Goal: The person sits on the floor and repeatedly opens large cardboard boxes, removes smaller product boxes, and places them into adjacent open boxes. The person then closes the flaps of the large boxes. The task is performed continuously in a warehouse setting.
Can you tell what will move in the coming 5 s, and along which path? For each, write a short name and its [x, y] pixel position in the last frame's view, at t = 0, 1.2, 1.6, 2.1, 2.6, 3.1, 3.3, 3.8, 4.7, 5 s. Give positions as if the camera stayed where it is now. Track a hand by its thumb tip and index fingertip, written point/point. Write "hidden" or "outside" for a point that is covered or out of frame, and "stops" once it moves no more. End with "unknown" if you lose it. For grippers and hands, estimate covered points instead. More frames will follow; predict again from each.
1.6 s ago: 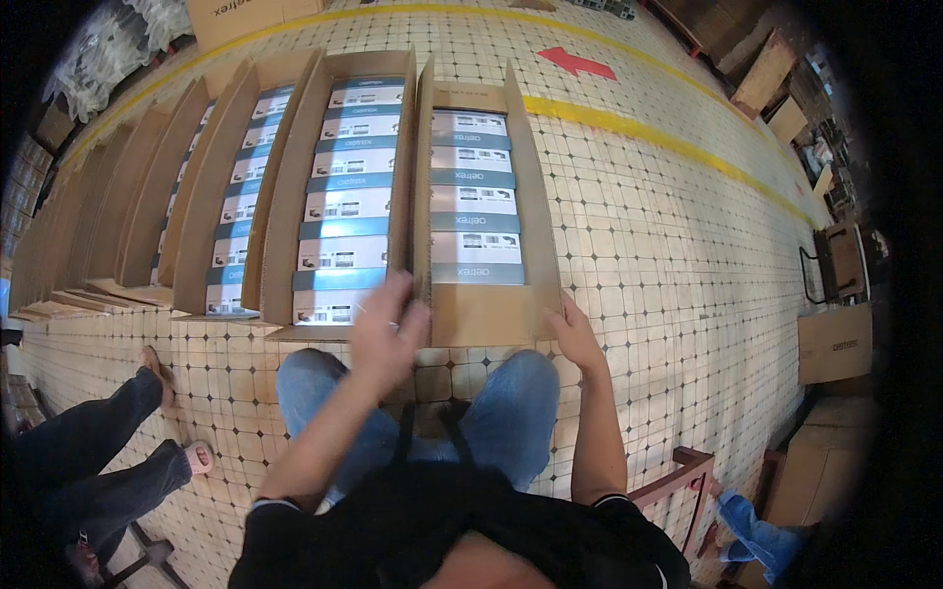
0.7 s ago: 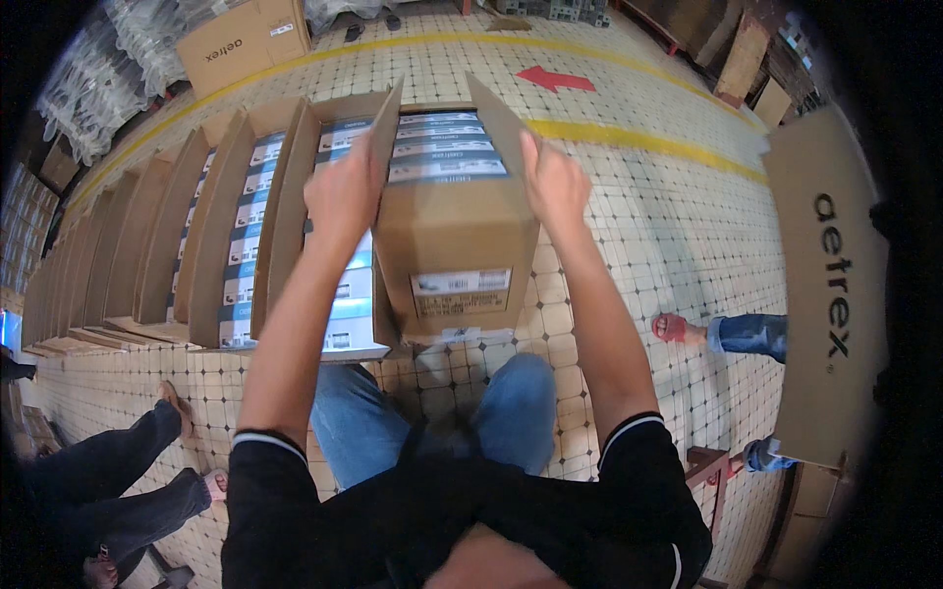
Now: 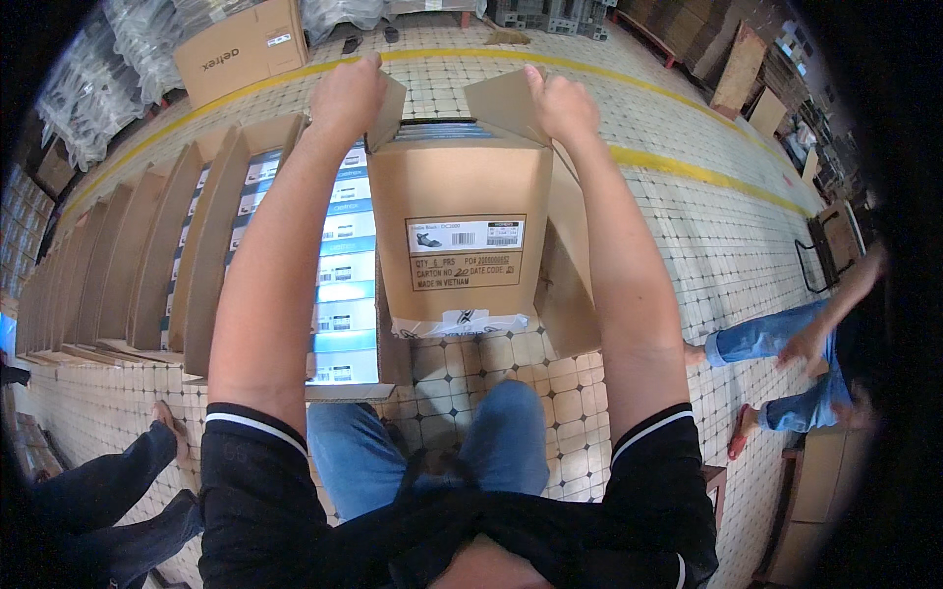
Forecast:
brown Aetrex carton of shoe boxes: [460, 221] [455, 260] [460, 281] [456, 273] [458, 273] [457, 265] [459, 265] [452, 242] [460, 249] [464, 249]
brown Aetrex carton of shoe boxes: [569, 265] [569, 265] [569, 265] [569, 265] [569, 265] [569, 265] [569, 265] [569, 265] [557, 215] [544, 217]
left hand: [379, 75]/[370, 71] [403, 289]/[389, 274] [403, 290]/[391, 277] [403, 289]/[390, 278] [409, 254]/[390, 236] [408, 228]/[396, 234] [408, 228]/[398, 239] [406, 230]/[397, 240] [410, 226]/[400, 235] [412, 225]/[405, 233]
right hand: [525, 69]/[546, 95] [460, 343]/[472, 328] [482, 433]/[488, 421] [530, 350]/[547, 323] [525, 355]/[534, 329] [507, 200]/[488, 206] [474, 140]/[457, 153] [498, 62]/[472, 63] [613, 277]/[625, 288] [588, 288]/[604, 297]

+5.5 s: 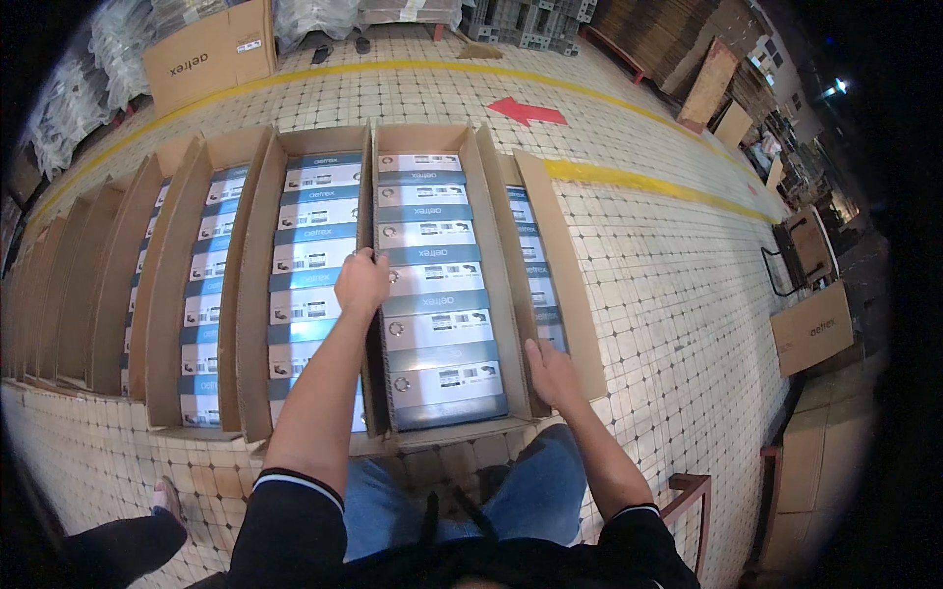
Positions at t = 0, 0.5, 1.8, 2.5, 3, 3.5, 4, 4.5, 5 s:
brown Aetrex carton of shoe boxes: [548, 277] [529, 272] [578, 273] [569, 236] [571, 240] [556, 288] [547, 293] [559, 317] [554, 321]
left hand: [384, 255]/[368, 254] [563, 425]/[561, 397] [651, 340]/[647, 308] [544, 132]/[532, 92] [547, 136]/[534, 98] [558, 311]/[535, 301] [528, 316]/[508, 306] stops
right hand: [532, 342]/[535, 353] [551, 390]/[573, 356] [628, 321]/[626, 333] [627, 119]/[630, 131] [627, 129]/[631, 140] [597, 380]/[604, 372] [550, 361]/[554, 353] [587, 454]/[594, 452] [622, 389]/[618, 379]

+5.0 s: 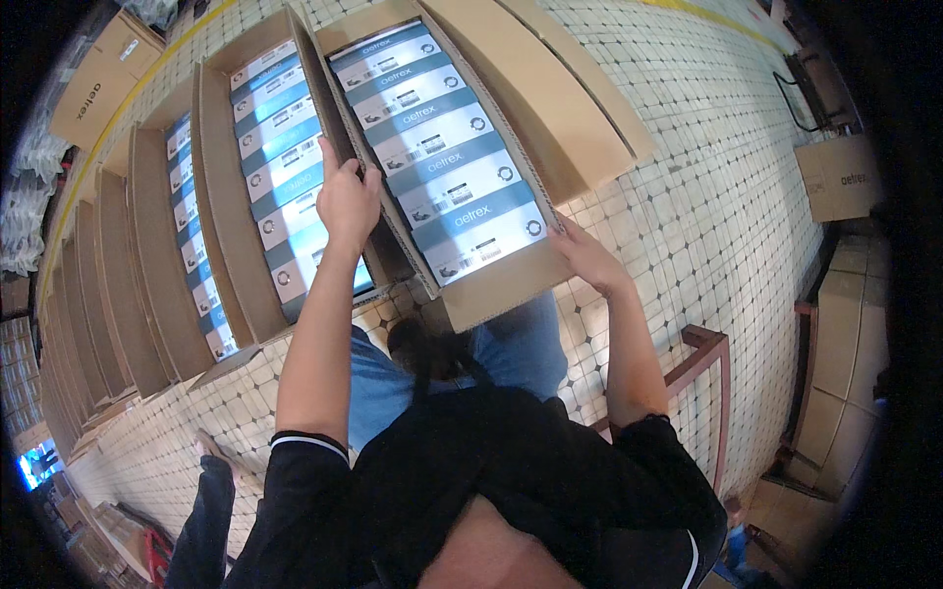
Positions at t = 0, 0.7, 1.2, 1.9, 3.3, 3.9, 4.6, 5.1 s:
brown Aetrex carton of shoe boxes: [439, 159] [421, 149] [411, 136] [418, 147] [407, 127] [402, 128] [413, 127] [412, 130]
brown Aetrex carton of shoe boxes: [548, 91] [548, 91] [548, 91] [548, 91] [548, 91] [548, 91] [538, 56] [537, 59]
left hand: [371, 168]/[360, 170] [349, 110]/[307, 83] [331, 86]/[321, 101] [329, 93]/[322, 108] [330, 81]/[318, 98] [338, 84]/[326, 98] [352, 162]/[316, 159] [352, 179]/[333, 184]
right hand: [546, 230]/[553, 214] [519, 244]/[535, 227] [464, 71]/[462, 56] [388, 12]/[382, 27] [508, 215]/[508, 194] [508, 214]/[509, 198] [569, 121]/[575, 109] [566, 112]/[573, 112]

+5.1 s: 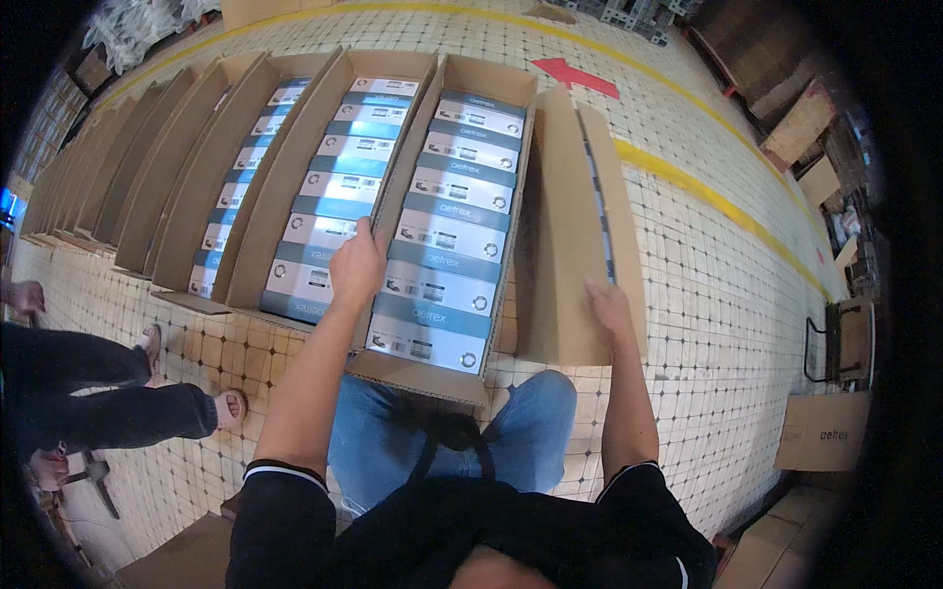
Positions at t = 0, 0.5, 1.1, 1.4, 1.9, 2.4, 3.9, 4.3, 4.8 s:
brown Aetrex carton of shoe boxes: [579, 228] [567, 247] [575, 241] [586, 229] [588, 218] [586, 237] [567, 268] stops
left hand: [380, 236]/[365, 229] [376, 230]/[360, 212] [515, 330]/[518, 315] [578, 115]/[569, 106] [597, 77]/[577, 73] [590, 125]/[580, 111] [527, 241]/[517, 218] [529, 241]/[517, 221] [532, 242]/[516, 211]
right hand: [585, 284]/[592, 287] [547, 310]/[553, 302] [614, 357]/[614, 358] [700, 201]/[689, 216] [708, 164]/[699, 181] [695, 204]/[689, 222] [556, 405]/[558, 411] [625, 347]/[637, 341] [611, 333]/[609, 344]

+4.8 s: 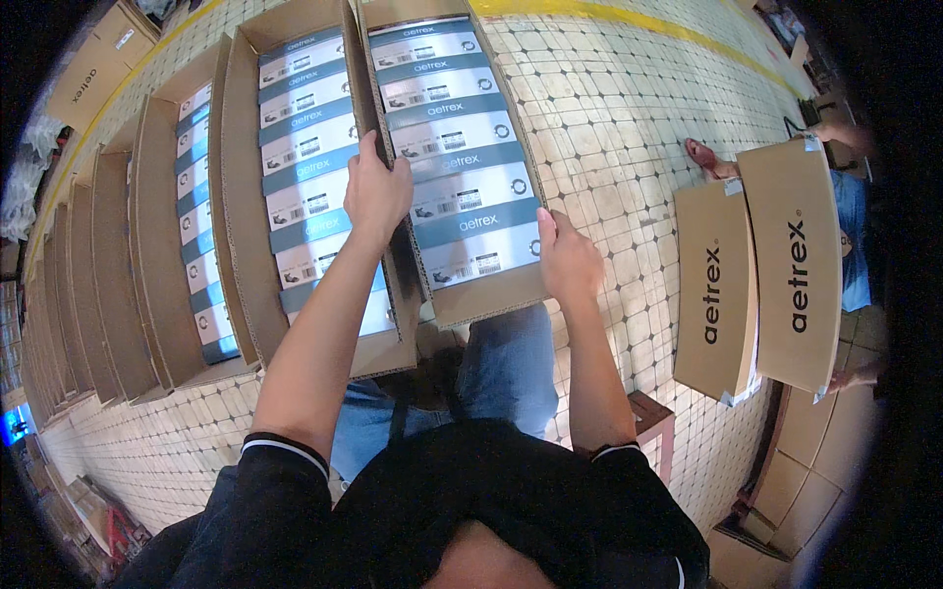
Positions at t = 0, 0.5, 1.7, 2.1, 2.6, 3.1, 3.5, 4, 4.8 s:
brown Aetrex carton of shoe boxes: [457, 155] [452, 150] [448, 127] [453, 126] [447, 130] [446, 136] [448, 140] [445, 138] [443, 121]
left hand: [397, 157]/[367, 134] [380, 100]/[361, 89] [375, 103]/[359, 90] [383, 104]/[366, 89] [381, 105]/[364, 89] [380, 103]/[363, 88] [378, 100]/[359, 88] [378, 110]/[359, 95] [377, 126]/[357, 104]
right hand: [544, 214]/[553, 223] [546, 222]/[556, 224] outside [501, 130]/[507, 109] [538, 223]/[551, 199] [535, 222]/[549, 199] [535, 220]/[548, 196] [558, 244]/[550, 219] [560, 270]/[546, 244]

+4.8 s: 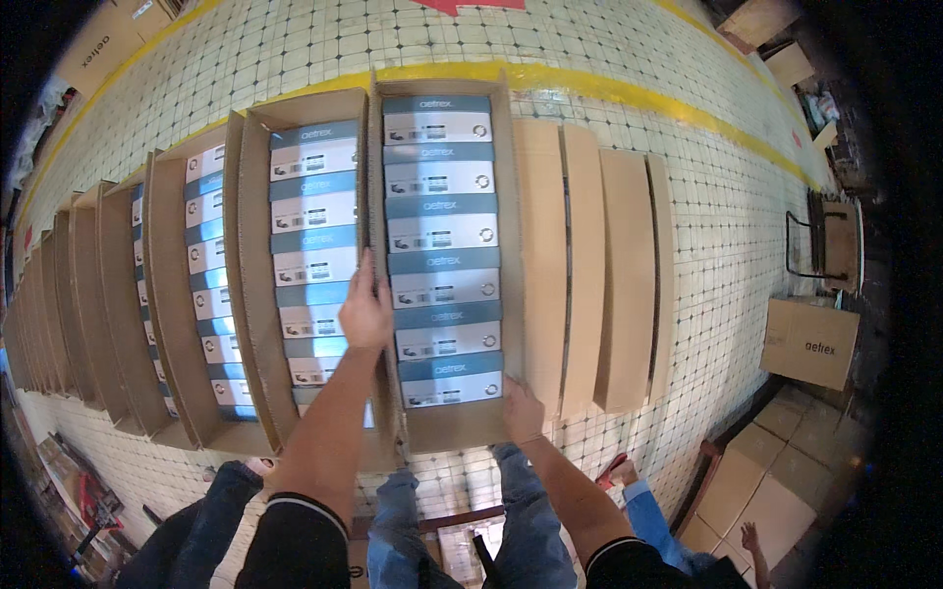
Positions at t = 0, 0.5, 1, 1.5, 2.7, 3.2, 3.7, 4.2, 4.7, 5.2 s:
brown Aetrex carton of shoe boxes: [443, 250] [420, 263] stops
brown Aetrex carton of shoe boxes: [560, 265] [547, 270] [535, 266] [559, 272] [561, 256] [555, 260] [548, 259] [540, 257] [543, 294] [541, 295]
left hand: [383, 280]/[367, 250] [485, 382]/[476, 354] [531, 415]/[521, 377] [522, 402]/[517, 387] [643, 272]/[587, 256] [567, 345]/[545, 324] [538, 330]/[522, 303] [513, 323]/[501, 306] stops
right hand: [509, 398]/[504, 376] [526, 414]/[550, 378] [546, 414]/[564, 365] [612, 402]/[619, 387] [727, 288]/[725, 273] [667, 332]/[666, 329] [541, 395]/[545, 374] [545, 391]/[557, 369] [547, 448]/[559, 437] [547, 449]/[558, 440]

